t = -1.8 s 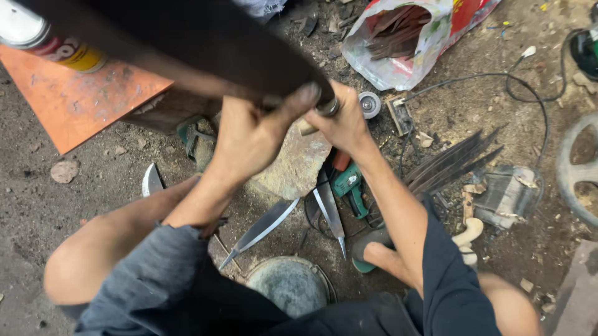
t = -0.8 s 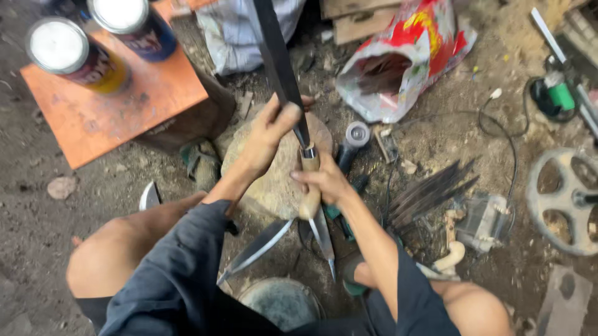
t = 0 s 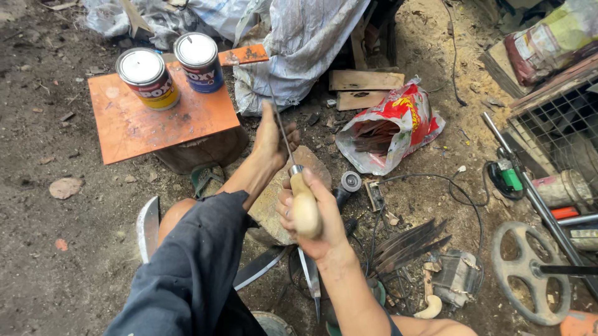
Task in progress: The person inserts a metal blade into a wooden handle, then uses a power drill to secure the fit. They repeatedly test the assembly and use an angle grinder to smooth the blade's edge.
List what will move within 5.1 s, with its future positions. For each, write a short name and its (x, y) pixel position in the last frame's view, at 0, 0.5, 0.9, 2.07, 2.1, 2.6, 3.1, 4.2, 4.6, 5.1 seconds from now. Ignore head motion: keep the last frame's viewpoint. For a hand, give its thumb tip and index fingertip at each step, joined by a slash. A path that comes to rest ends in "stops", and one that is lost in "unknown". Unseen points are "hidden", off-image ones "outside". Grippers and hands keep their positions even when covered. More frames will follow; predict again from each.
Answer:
large dark steel machete blade: (278, 117) (274, 115) (280, 119) (297, 104) (297, 104) (331, 84) hidden (306, 106) (292, 119) (291, 120)
curved wooden handle with metal ferrule: (304, 203) (297, 192) (301, 192) (298, 217) (298, 217) (305, 202) (343, 150) (323, 196) (312, 199) (309, 194)
left hand: (264, 103)/(282, 116) (269, 111)/(276, 113) (278, 117)/(285, 119) (311, 119)/(300, 98) (310, 119)/(299, 98) (332, 131)/(322, 83) unknown
right hand: (307, 173)/(288, 185) (323, 176)/(295, 163) (322, 179)/(300, 161) (276, 215)/(286, 209) (276, 215)/(286, 209) (281, 204)/(291, 193) (316, 155)/(323, 143) (357, 178)/(299, 186) (338, 182)/(286, 188) (336, 178)/(285, 182)

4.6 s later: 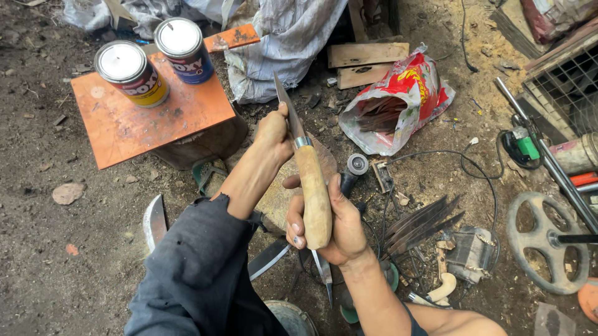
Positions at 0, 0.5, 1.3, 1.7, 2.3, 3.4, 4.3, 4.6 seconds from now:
large dark steel machete blade: (288, 105) (287, 107) (289, 68) (274, 87) (277, 88) (264, 80) (266, 93) (287, 130)
curved wooden handle with metal ferrule: (314, 194) (311, 188) (302, 198) (299, 183) (298, 221) (313, 202) (323, 196) (328, 183)
left hand: (282, 101)/(292, 110) (281, 103)/(292, 111) (258, 59)/(280, 74) (263, 81)/(280, 100) (259, 67)/(287, 92) (276, 87)/(293, 96) (315, 133)/(324, 136) (322, 171)/(326, 165)
right hand: (342, 175)/(285, 183) (339, 170)/(284, 176) (314, 182)/(287, 187) (309, 182)/(279, 191) (302, 187)/(280, 203) (296, 199)/(307, 185) (304, 184)/(311, 170) (311, 176)/(314, 167)

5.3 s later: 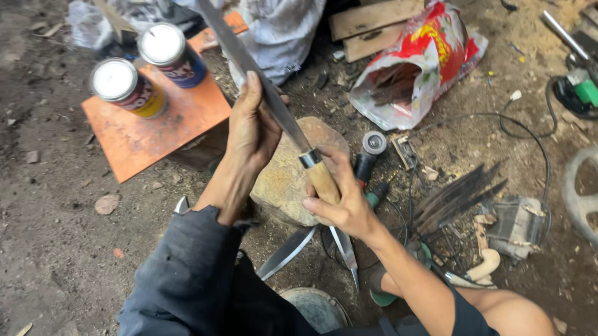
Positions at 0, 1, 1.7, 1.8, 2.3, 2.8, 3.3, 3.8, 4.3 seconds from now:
large dark steel machete blade: (252, 75) (273, 97) (266, 91) (261, 87) (266, 94) (255, 74) (259, 74) (260, 82) (263, 84)
curved wooden handle with metal ferrule: (323, 185) (287, 205) (282, 198) (280, 194) (277, 181) (297, 182) (268, 170) (277, 171) (283, 173)
left hand: (250, 75)/(261, 80) (264, 94)/(277, 103) (260, 91)/(273, 99) (256, 89)/(269, 95) (260, 91)/(272, 91) (237, 66)/(266, 76) (249, 62)/(272, 88) (249, 70)/(273, 96) (251, 73)/(272, 96)
right hand: (306, 202)/(318, 151) (308, 182)/(278, 156) (322, 182)/(279, 172) (324, 189)/(278, 181) (330, 193)/(279, 186) (309, 209)/(315, 168) (268, 201)/(293, 157) (260, 188)/(290, 154) (264, 189)/(296, 156)

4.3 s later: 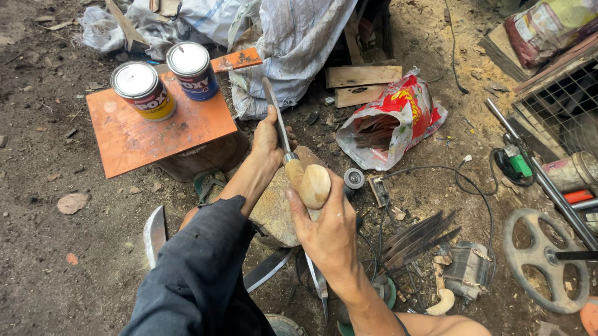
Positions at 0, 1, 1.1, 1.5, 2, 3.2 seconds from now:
large dark steel machete blade: (277, 114) (267, 102) (268, 107) (262, 105) (271, 95) (284, 109)
curved wooden handle with metal ferrule: (306, 182) (283, 187) (279, 183) (288, 182) (295, 189) (335, 241)
left hand: (268, 104)/(282, 125) (257, 96)/(274, 102) (259, 101)/(273, 107) (257, 105)/(277, 113) (258, 94)/(283, 108) (302, 121)/(280, 120)
right hand: (288, 193)/(318, 169) (328, 206)/(300, 203) (323, 208)/(299, 210) (316, 211)/(298, 215) (319, 211)/(298, 196) (313, 245)/(322, 236)

